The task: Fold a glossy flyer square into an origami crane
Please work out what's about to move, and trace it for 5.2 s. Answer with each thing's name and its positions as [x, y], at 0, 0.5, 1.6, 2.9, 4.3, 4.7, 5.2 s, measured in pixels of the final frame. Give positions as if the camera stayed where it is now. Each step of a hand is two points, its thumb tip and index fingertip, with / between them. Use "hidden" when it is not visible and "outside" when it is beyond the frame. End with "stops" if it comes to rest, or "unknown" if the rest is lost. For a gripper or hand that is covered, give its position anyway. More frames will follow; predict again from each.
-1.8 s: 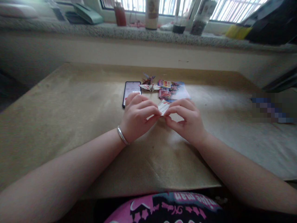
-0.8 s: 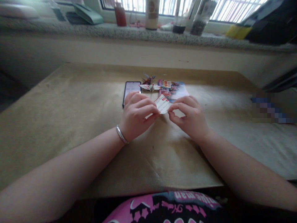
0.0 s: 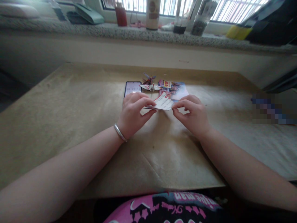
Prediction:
folded glossy flyer square: [163, 102] [161, 103] [165, 116] stops
left hand: [157, 110]/[154, 106] [156, 113]/[156, 116] [156, 118]/[168, 117] [156, 128]/[162, 123] [159, 130]/[166, 126] [160, 131]/[166, 125] [159, 131]/[168, 125]
right hand: [175, 108]/[174, 110] [175, 108]/[172, 106] [175, 102]/[174, 99] [174, 109]/[174, 102] [171, 113]/[172, 111] [171, 111]/[171, 109] [173, 106]/[178, 97]

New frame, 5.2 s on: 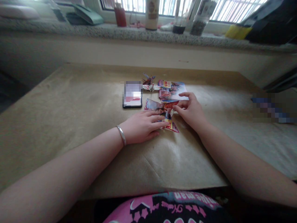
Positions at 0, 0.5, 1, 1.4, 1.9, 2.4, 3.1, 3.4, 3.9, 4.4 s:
folded glossy flyer square: [164, 115] [164, 116] [164, 115] [164, 115] [164, 116] [162, 118] [162, 106] [163, 108] [162, 117] [161, 118]
left hand: [159, 132]/[168, 125] [160, 130]/[164, 124] [161, 133]/[166, 126] [161, 132]/[167, 122] [162, 131]/[159, 119] [164, 134]/[163, 104] [160, 121]/[160, 122] [162, 125]/[164, 125] [162, 133]/[165, 102] [160, 129]/[166, 101]
right hand: [173, 107]/[178, 97] [171, 107]/[177, 108] [168, 113]/[174, 112] [168, 113]/[173, 113] [168, 115]/[169, 113] [167, 114]/[170, 111] [170, 107]/[174, 105] [169, 108]/[174, 106] [167, 114]/[169, 113] [168, 116]/[167, 113]

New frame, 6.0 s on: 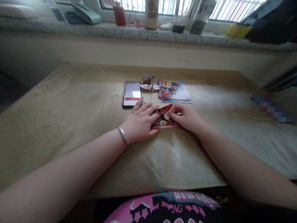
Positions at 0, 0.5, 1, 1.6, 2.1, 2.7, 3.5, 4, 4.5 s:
folded glossy flyer square: [163, 116] [161, 117] [160, 114] [161, 111] [163, 111] [164, 108] [164, 108] stops
left hand: [160, 129]/[161, 116] [161, 129]/[163, 100] [159, 124]/[161, 96] [160, 115]/[161, 108] [164, 113]/[163, 110] [163, 113]/[162, 112] [161, 112]/[162, 111] [159, 110]/[157, 101] [160, 110]/[160, 106]
right hand: [168, 115]/[171, 117] [167, 114]/[170, 114] [169, 112]/[166, 110] [168, 113]/[164, 109] [169, 113]/[165, 111] [169, 112]/[170, 114] [171, 114]/[173, 111] stops

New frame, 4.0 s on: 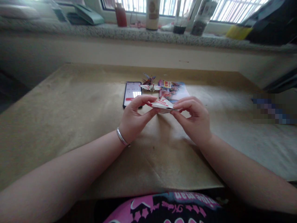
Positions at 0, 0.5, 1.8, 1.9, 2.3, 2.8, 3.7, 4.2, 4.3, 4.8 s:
left hand: [160, 110]/[157, 102] [160, 111]/[161, 107] [163, 113]/[162, 113] [164, 114]/[163, 113] [165, 113]/[162, 114] [164, 115]/[161, 116] [163, 113]/[158, 115] [161, 113]/[157, 114] [161, 113]/[157, 113] [162, 115]/[158, 116]
right hand: [173, 111]/[174, 110] [172, 111]/[176, 112] [171, 116]/[171, 117] [170, 116]/[170, 118] [169, 114]/[167, 116] [169, 115]/[168, 117] [173, 112]/[171, 113] [173, 111]/[171, 112] [173, 112]/[170, 113] [171, 114]/[169, 117]

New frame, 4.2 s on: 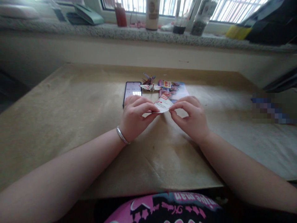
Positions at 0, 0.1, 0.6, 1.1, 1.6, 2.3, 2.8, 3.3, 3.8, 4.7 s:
folded glossy flyer square: [162, 105] [163, 105] [164, 106] [164, 103] [164, 109] [170, 114] [168, 115] [168, 116] [165, 114] [166, 110]
left hand: [161, 112]/[156, 113] [161, 112]/[157, 113] [162, 114]/[157, 115] [154, 106]/[153, 108] [155, 116]/[159, 122] [161, 127]/[174, 114] [161, 127]/[169, 113] [160, 125]/[168, 116] [153, 119]/[161, 113] [158, 117]/[160, 113]
right hand: [173, 110]/[171, 112] [172, 111]/[170, 113] [170, 114]/[169, 116] [174, 112]/[173, 114] [171, 107]/[176, 93] [169, 110]/[173, 94] [168, 111]/[170, 101] [170, 113]/[171, 105] [168, 111]/[178, 109] [172, 116]/[168, 104]

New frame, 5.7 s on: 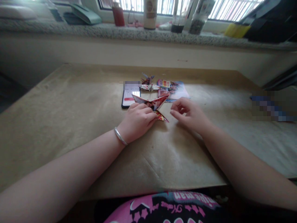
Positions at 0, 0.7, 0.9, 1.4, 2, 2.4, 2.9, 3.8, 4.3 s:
folded glossy flyer square: [155, 107] [155, 107] [155, 107] [159, 110] [161, 112] [160, 111] [161, 114] [163, 114] [163, 112]
left hand: [158, 119]/[156, 120] [160, 122]/[157, 121] [158, 119]/[158, 120] [159, 121]/[163, 124] [155, 117]/[159, 108] [153, 117]/[153, 100] [153, 118]/[153, 94] [148, 119]/[157, 101] [155, 115]/[158, 112]
right hand: [171, 113]/[173, 112] [167, 122]/[167, 123] [166, 121]/[166, 117] [172, 112]/[172, 97] [170, 112]/[168, 108] [170, 114]/[169, 108] [169, 122]/[165, 110] [170, 113]/[165, 112] [170, 113]/[165, 111]

